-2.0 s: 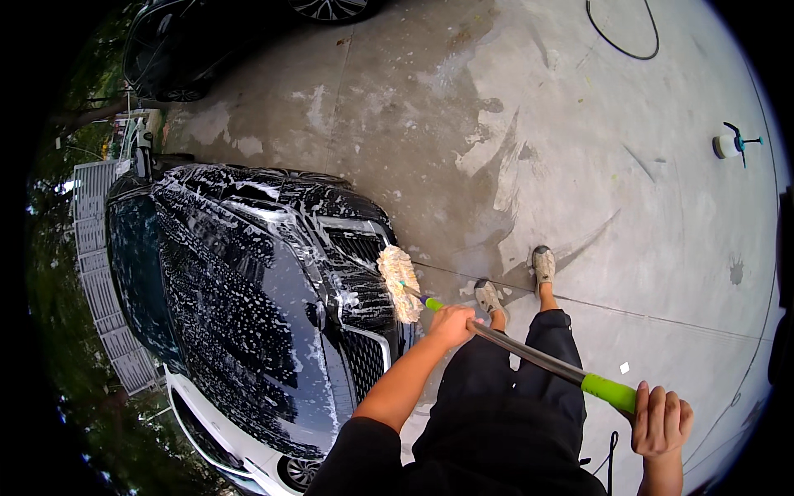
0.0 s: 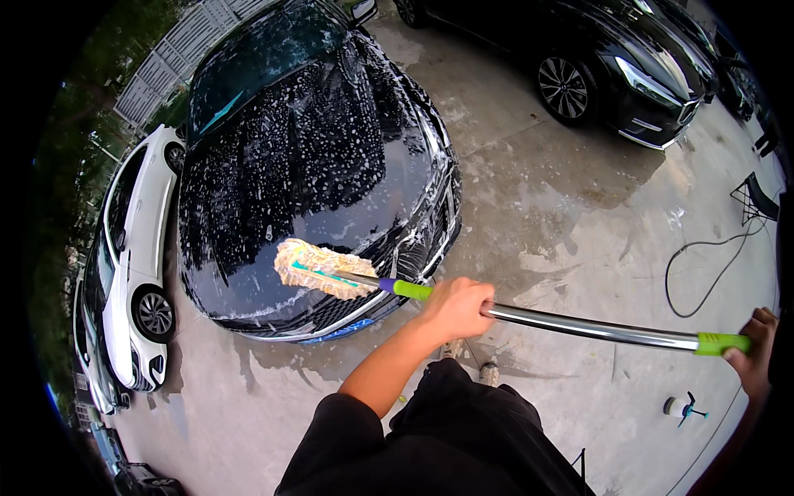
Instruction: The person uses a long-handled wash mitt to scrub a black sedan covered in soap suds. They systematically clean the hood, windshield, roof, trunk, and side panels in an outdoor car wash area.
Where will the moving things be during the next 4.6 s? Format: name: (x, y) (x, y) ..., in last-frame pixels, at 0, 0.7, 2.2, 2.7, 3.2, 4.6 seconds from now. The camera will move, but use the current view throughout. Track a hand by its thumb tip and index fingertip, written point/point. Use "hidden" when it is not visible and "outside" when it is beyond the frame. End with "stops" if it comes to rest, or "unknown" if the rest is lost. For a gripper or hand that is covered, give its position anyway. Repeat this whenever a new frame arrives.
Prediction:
long-handled wash mop with green grips: (413, 291) (496, 273) (227, 347) (301, 370) (196, 338) (170, 349)
left hand: (486, 313)/(477, 308) (552, 302)/(550, 298) (280, 356)/(270, 363) (327, 429)/(325, 423) (208, 365)/(208, 363) (173, 385)/(172, 379)

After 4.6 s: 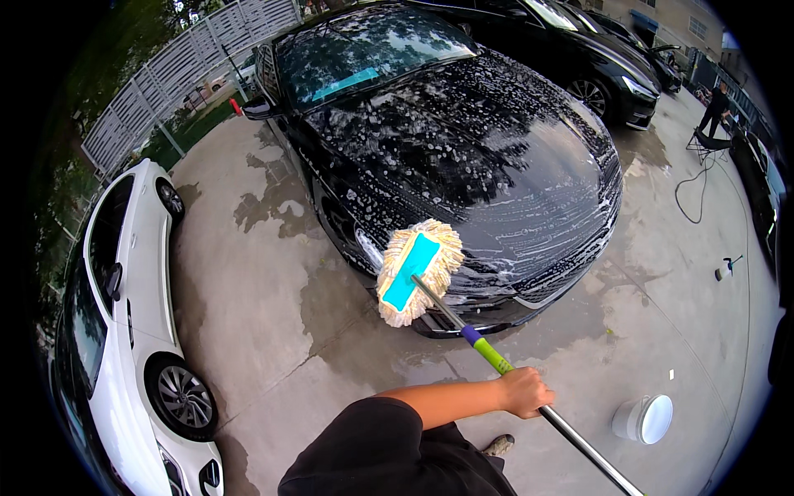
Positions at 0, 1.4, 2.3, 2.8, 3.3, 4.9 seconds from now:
long-handled wash mop with green grips: (493, 356) (323, 281) (307, 100) (286, 177) (235, 138) (237, 169)
left hand: (543, 407)/(536, 399) (324, 340)/(329, 340) (344, 147)/(344, 143) (261, 216)/(259, 209) (267, 159)/(266, 151) (269, 202)/(270, 202)
right hand: outside outside (234, 214)/(247, 197) (186, 354)/(192, 355) (205, 253)/(209, 242) (168, 227)/(170, 223)

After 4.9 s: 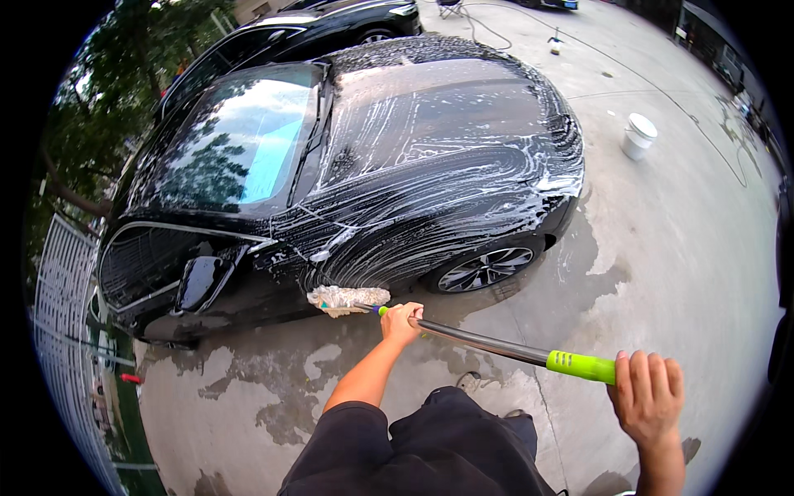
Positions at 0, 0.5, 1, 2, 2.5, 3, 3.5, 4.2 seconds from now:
long-handled wash mop with green grips: (385, 311) (434, 293) (374, 317) (331, 362) (351, 359) (362, 355) (402, 353) (551, 279)
left hand: (423, 309)/(421, 308) (508, 285)/(506, 283) (428, 340)/(435, 335) (326, 406)/(327, 399) (348, 374)/(350, 371) (353, 376)/(358, 373) (382, 411)/(376, 398) (529, 318)/(536, 316)

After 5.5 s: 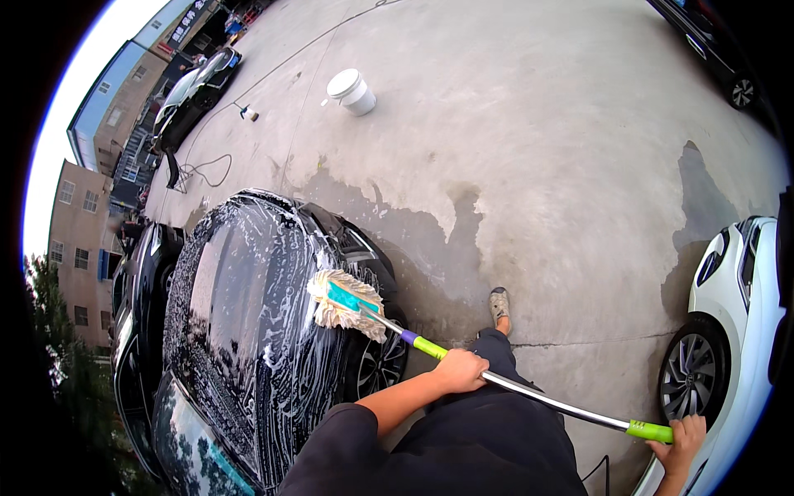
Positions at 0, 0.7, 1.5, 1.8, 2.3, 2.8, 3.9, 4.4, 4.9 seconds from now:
long-handled wash mop with green grips: (429, 347) (445, 243) (337, 151) (364, 161) (351, 145) (355, 145) (353, 172) (376, 181) (291, 187)
left hand: (484, 374)/(475, 369) (490, 272)/(483, 270) (374, 183)/(371, 180) (422, 171)/(413, 172) (398, 164)/(392, 165) (411, 148)/(405, 150) (405, 169)/(404, 170) (429, 134)/(426, 142) (362, 161)/(355, 167)
right hand: (646, 439)/(676, 425) (647, 250)/(665, 230) (476, 140)/(491, 125) (539, 114)/(548, 96) (488, 101)/(499, 85) (497, 70)/(504, 53) (437, 81)/(449, 64) (493, 13)/outside (435, 18)/(452, 17)

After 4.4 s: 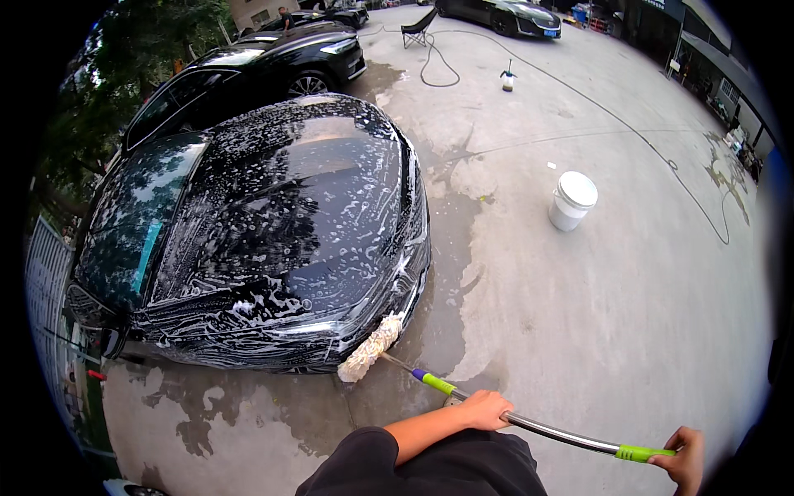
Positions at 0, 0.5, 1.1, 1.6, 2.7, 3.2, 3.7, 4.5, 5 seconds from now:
long-handled wash mop with green grips: (438, 384) (343, 408) (306, 394) (222, 404) (123, 338) (91, 331) (83, 290) (56, 297) (55, 283)
left hand: (506, 419)/(497, 416) (433, 409)/(424, 406) (375, 407)/(358, 410) (306, 434)/(289, 438) (166, 349)/(161, 350) (117, 335)/(113, 331) (134, 382)/(129, 372) (150, 424)/(149, 420) (181, 454)/(184, 454)
right hand: (647, 465)/(670, 453) (641, 422)/(645, 430) outside outside (220, 428)/(224, 418) (122, 420)/(124, 401) (85, 301)/(93, 308) (61, 287)/(62, 289) unknown

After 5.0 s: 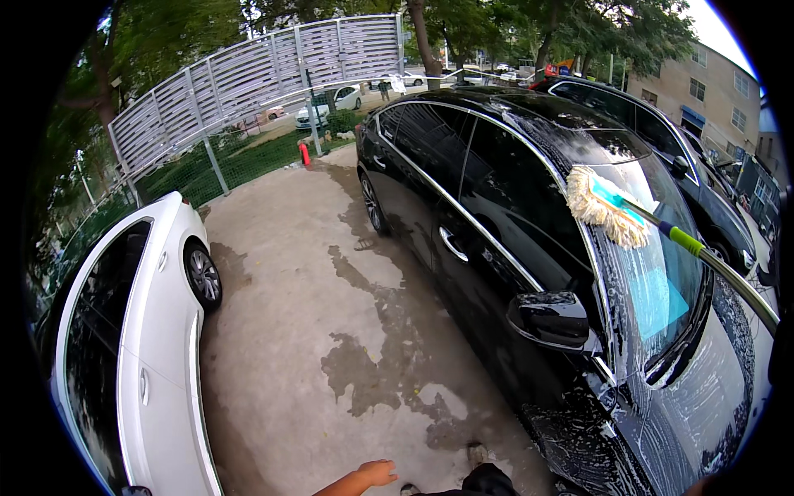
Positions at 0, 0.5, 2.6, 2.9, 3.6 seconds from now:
long-handled wash mop with green grips: (653, 153) (660, 138) hidden hidden (713, 239)
left hand: (398, 477)/(391, 469) (416, 421)/(410, 421) (423, 425)/(418, 421) (416, 422)/(415, 423) (406, 440)/(407, 441)

